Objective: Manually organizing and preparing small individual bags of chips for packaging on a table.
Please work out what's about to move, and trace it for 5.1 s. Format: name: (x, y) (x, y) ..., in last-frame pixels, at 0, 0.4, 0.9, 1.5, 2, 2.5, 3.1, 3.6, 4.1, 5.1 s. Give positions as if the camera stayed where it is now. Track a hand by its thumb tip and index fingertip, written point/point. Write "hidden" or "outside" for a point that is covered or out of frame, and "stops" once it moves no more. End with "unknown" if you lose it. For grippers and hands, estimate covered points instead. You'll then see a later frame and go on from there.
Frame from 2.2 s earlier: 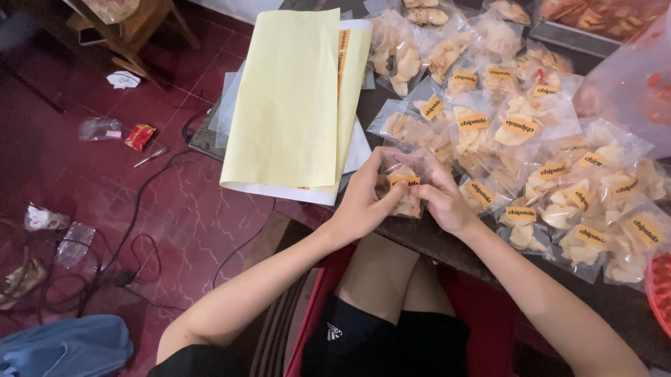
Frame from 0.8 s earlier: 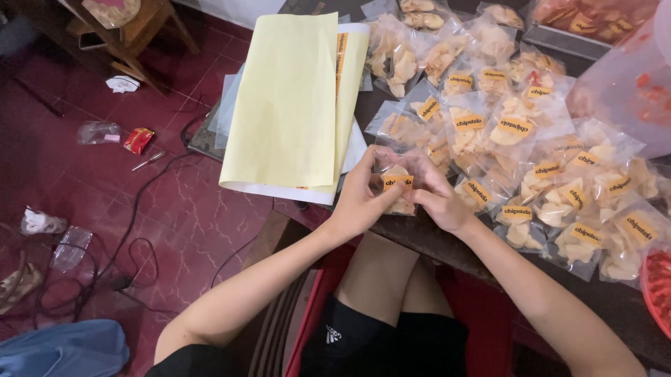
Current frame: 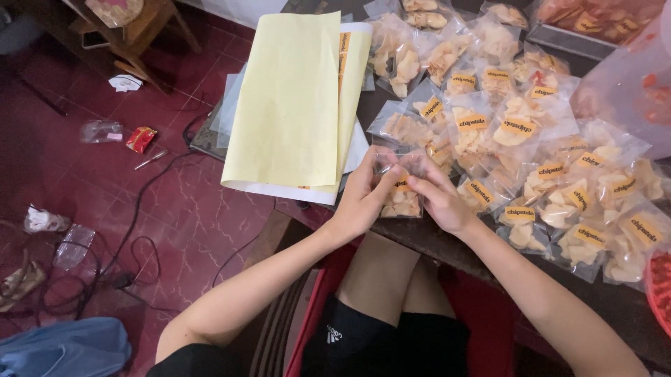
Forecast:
left hand: (394, 168)/(395, 169) (401, 183)/(397, 163) (401, 175)/(397, 159) (400, 168)/(398, 162) (404, 185)/(400, 164) (404, 177)/(399, 161) (399, 164)/(399, 162) (407, 188)/(399, 164) (404, 171)/(399, 160) (405, 172)/(402, 163)
right hand: (408, 181)/(396, 166) (410, 172)/(396, 162) (406, 184)/(398, 162) (401, 193)/(398, 164) (408, 171)/(397, 160) (409, 178)/(399, 158) (407, 183)/(398, 159) (413, 166)/(398, 162) (407, 188)/(400, 167) (413, 172)/(400, 164)

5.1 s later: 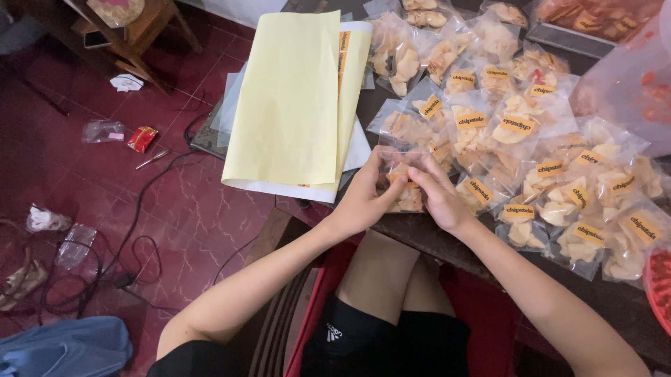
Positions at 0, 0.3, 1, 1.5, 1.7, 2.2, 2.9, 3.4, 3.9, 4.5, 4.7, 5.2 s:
left hand: (404, 171)/(401, 162) (403, 179)/(400, 163) (405, 172)/(401, 160) (403, 169)/(401, 159) (401, 166)/(405, 159) (409, 176)/(413, 144) (400, 166)/(411, 149) (407, 174)/(411, 153) (407, 172)/(412, 153) (413, 175)/(411, 155) (408, 169)/(410, 156) (415, 176)/(410, 144)
right hand: (412, 171)/(399, 162) (411, 168)/(398, 162) (410, 177)/(402, 165) (414, 180)/(405, 161) (417, 164)/(405, 154) (425, 162)/(409, 151) (414, 182)/(405, 155) (414, 172)/(401, 151) (413, 177)/(401, 151) (413, 172)/(400, 146) (410, 179)/(402, 151) (417, 170)/(404, 148)

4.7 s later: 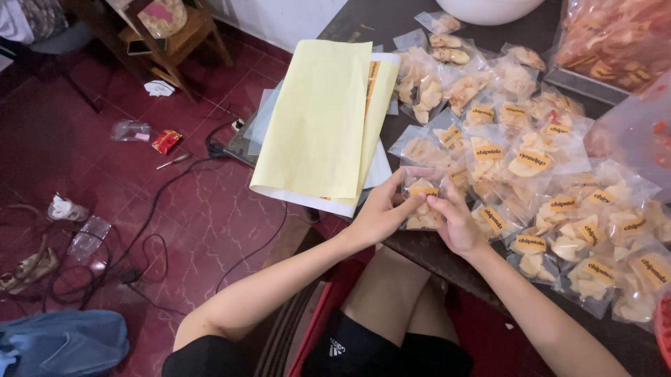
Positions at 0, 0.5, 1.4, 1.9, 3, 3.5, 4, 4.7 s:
left hand: (429, 190)/(431, 179) (435, 197)/(431, 168) (428, 196)/(431, 170) (425, 194)/(435, 172) (435, 195)/(437, 172) (430, 188)/(438, 169) (431, 192)/(440, 174) (430, 202)/(443, 169)

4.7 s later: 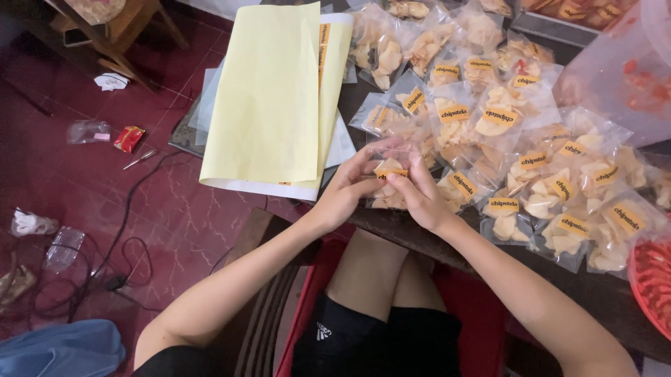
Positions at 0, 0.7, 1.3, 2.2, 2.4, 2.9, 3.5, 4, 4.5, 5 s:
left hand: (390, 178)/(401, 139) (397, 186)/(395, 144) (389, 169)/(389, 143) (386, 173)/(353, 123) (386, 173)/(349, 119) (383, 173)/(354, 123) (380, 173)/(357, 125) (380, 173)/(359, 126) (380, 172)/(360, 126) (375, 168)/(352, 118)
right hand: (392, 172)/(387, 150) (399, 173)/(388, 152) (390, 183)/(382, 156) (395, 176)/(384, 150) (392, 176)/(380, 152) (389, 175)/(376, 155) (388, 174)/(375, 154) (388, 174)/(376, 160) (387, 175)/(377, 166) (384, 169)/(372, 155)

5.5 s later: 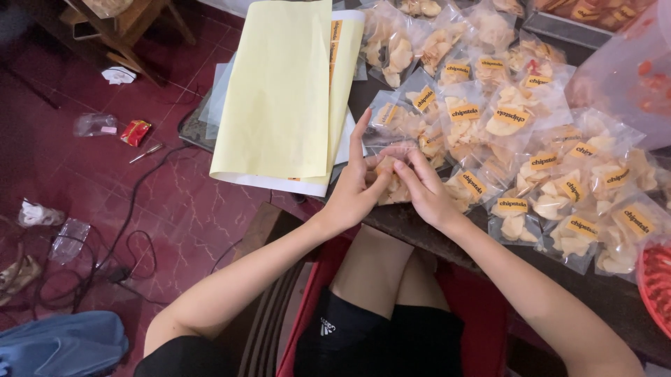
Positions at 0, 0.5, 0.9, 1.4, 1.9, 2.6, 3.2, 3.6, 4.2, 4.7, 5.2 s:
left hand: (385, 171)/(365, 116) (390, 176)/(369, 117) (390, 177)/(371, 117) (391, 174)/(375, 122) (391, 176)/(386, 131) (395, 173)/(392, 139) stops
right hand: (394, 161)/(381, 155) (397, 162)/(382, 151) (396, 164)/(382, 152) (397, 161)/(382, 151) (398, 160)/(384, 150) (403, 165)/(384, 154) (401, 173)/(388, 151) (399, 173)/(387, 151) (400, 173)/(389, 153) (403, 168)/(390, 159) (403, 167)/(391, 162)

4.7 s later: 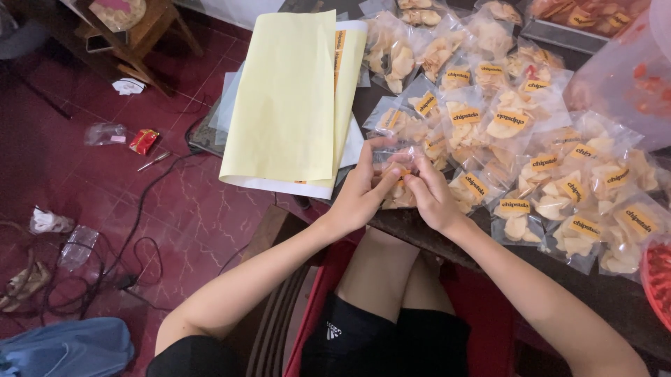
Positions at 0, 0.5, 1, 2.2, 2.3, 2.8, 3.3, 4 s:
right hand: (407, 170)/(393, 162) (406, 169)/(394, 164) (398, 182)/(395, 166) (397, 173)/(396, 168) (398, 174)/(392, 167) (407, 178)/(394, 161) (400, 176)/(392, 162) (398, 177)/(391, 159)

